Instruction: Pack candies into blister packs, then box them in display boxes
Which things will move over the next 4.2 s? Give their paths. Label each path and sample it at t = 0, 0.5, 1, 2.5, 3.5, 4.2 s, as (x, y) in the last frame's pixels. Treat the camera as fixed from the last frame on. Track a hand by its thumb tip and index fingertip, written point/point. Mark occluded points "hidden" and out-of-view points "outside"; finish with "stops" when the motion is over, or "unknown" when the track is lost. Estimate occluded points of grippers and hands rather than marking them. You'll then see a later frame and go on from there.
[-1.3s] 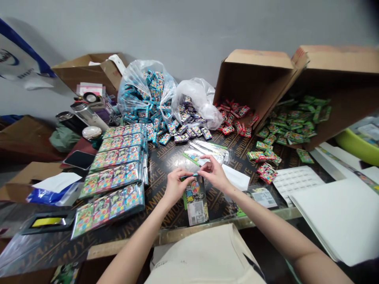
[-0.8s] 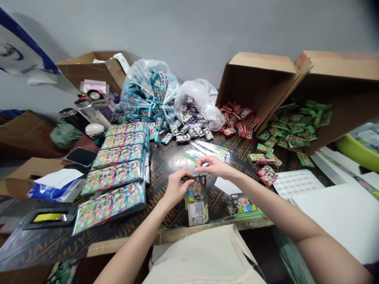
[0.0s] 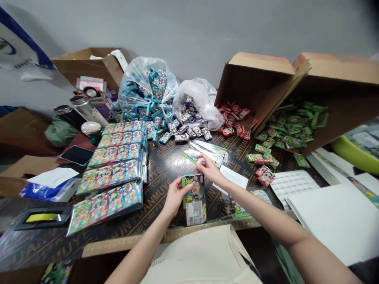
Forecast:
printed plastic candy pack: (194, 200) (104, 206) (107, 206) stops
printed plastic candy pack: (207, 152) (203, 155) (170, 182) (190, 186) (205, 196) (206, 200)
left hand: (194, 185)/(191, 177) (126, 214)/(130, 199) (171, 177)/(179, 170) (185, 177)/(186, 186) (193, 177)/(196, 172) (198, 186)/(198, 183)
right hand: (197, 165)/(195, 159) (202, 168)/(201, 163) (180, 211)/(172, 191) (196, 193)/(189, 180) (209, 175)/(208, 171) (210, 183)/(206, 179)

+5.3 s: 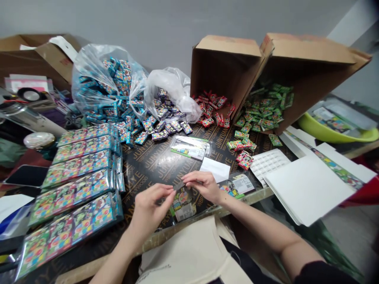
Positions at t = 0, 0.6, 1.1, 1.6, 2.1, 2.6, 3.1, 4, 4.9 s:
printed plastic candy pack: (183, 204) (153, 193) (153, 193) (153, 193) (153, 193) (153, 193) (153, 193) (153, 193) (171, 192)
white sticker label sheet: (215, 170) (211, 168) (196, 200) (181, 186) (186, 203) (202, 182) (202, 176) (210, 179) (203, 180)
printed plastic candy pack: (235, 187) (235, 187) (235, 187) (235, 187) (235, 187) (235, 187) (235, 187) (227, 184) (222, 185)
left hand: (175, 197)/(175, 196) (137, 172)/(134, 167) (191, 190)/(186, 164) (179, 179)/(170, 161) (180, 181)/(180, 185) (191, 172)/(187, 173) (190, 171)/(187, 171) (200, 173)/(197, 174) (164, 181)/(157, 175)
right hand: (188, 186)/(182, 185) (220, 162)/(222, 163) (200, 185)/(200, 190) (194, 174)/(192, 165) (193, 179)/(193, 176) (197, 169)/(194, 165) (193, 157)/(198, 145) (221, 179)/(222, 176) (184, 154)/(184, 145)

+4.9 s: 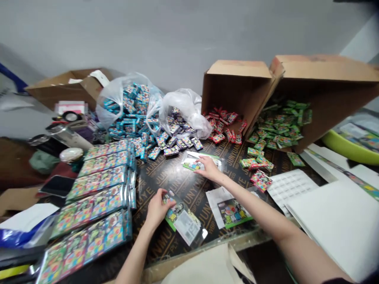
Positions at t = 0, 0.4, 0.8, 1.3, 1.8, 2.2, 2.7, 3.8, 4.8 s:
printed plastic candy pack: (182, 219) (158, 200) (150, 198) (141, 198) (144, 213) (143, 205) (141, 206) (152, 210) (172, 204)
small blue candy packet: hidden (151, 157) (153, 171) (189, 175) (190, 194) hidden hidden hidden hidden
small purple candy packet: hidden hidden hidden hidden hidden hidden (184, 149) (193, 200) hidden
left hand: (174, 200)/(168, 193) (149, 214)/(148, 199) (186, 215)/(178, 186) (177, 200)/(169, 179) (181, 211)/(174, 180) (178, 208)/(168, 180) (176, 190)/(172, 180) (174, 214)/(171, 185) (181, 205)/(178, 184)
right hand: (194, 172)/(195, 162) (150, 161)/(150, 152) (154, 176)/(149, 164) (188, 184)/(184, 165) (195, 211)/(184, 184) (187, 170)/(186, 158) (188, 155)/(187, 147) (196, 214)/(191, 187) (251, 181)/(262, 166)

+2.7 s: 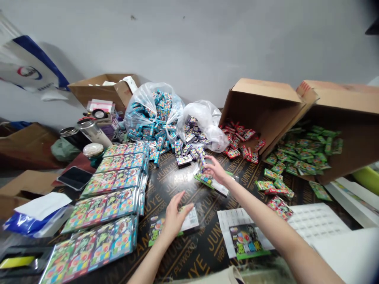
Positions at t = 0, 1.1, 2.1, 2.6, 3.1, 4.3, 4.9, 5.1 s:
printed plastic candy pack: (174, 224) (176, 220) (180, 219) (182, 223) (181, 221) (183, 222) (178, 224) (182, 222)
small purple candy packet: (201, 161) (207, 219) hidden hidden hidden hidden hidden hidden
small red candy packet: hidden hidden (279, 203) (233, 214) (213, 209) hidden hidden hidden
small green candy packet: hidden hidden hidden hidden hidden (243, 182) (205, 211) (210, 208)
left hand: (192, 205)/(186, 192) (185, 230)/(186, 197) (192, 221)/(191, 197) (217, 217)/(215, 216) (199, 223)/(193, 202) (206, 220)/(198, 194) (201, 214)/(198, 208) (189, 235)/(190, 199)
right hand: (205, 168)/(204, 158) (210, 235)/(207, 203) (271, 208)/(285, 193) (232, 232)/(230, 197) (215, 222)/(212, 198) (243, 191)/(238, 176) (209, 226)/(206, 199) (213, 219)/(211, 198)

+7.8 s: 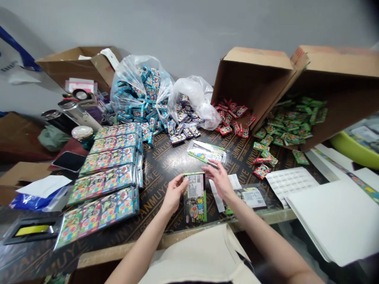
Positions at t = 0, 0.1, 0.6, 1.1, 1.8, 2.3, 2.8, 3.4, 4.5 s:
left hand: (189, 180)/(191, 176) (186, 177)/(193, 178) (186, 180)/(188, 177) (188, 180)/(188, 180) (189, 185)/(192, 184) (188, 184)/(193, 186) (189, 185)/(191, 185) (189, 182)/(190, 179) (190, 184)/(192, 178)
right hand: (210, 169)/(210, 162) (204, 171)/(205, 166) (200, 177)/(203, 167) (198, 177)/(200, 168) (199, 179)/(206, 163) (199, 180)/(203, 166) (194, 177)/(198, 177) (197, 170)/(196, 165) (208, 177)/(209, 165)

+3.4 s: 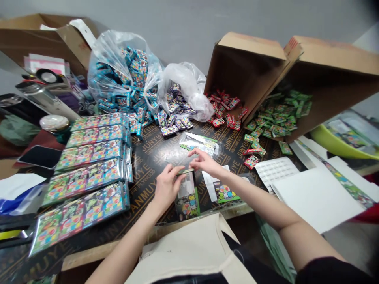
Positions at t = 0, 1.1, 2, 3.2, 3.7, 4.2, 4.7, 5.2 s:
printed plastic candy pack: (187, 196) (187, 195) (185, 199) (154, 143) stops
printed plastic candy pack: (199, 144) (199, 144) (199, 144) (198, 144) (180, 186) (181, 194) (183, 187) (181, 172)
left hand: (182, 175)/(183, 172) (183, 176)/(185, 171) (180, 181)/(179, 177) (180, 170)/(175, 158) (180, 173)/(188, 168) (186, 184)/(192, 177) (180, 177)/(183, 183) (182, 181)/(182, 175)
right hand: (190, 162)/(189, 157) (202, 168)/(202, 157) (179, 176)/(184, 174) (208, 150)/(202, 146) (187, 164)/(189, 149) (193, 188)/(183, 165) (186, 167)/(183, 165) (189, 174)/(187, 161)

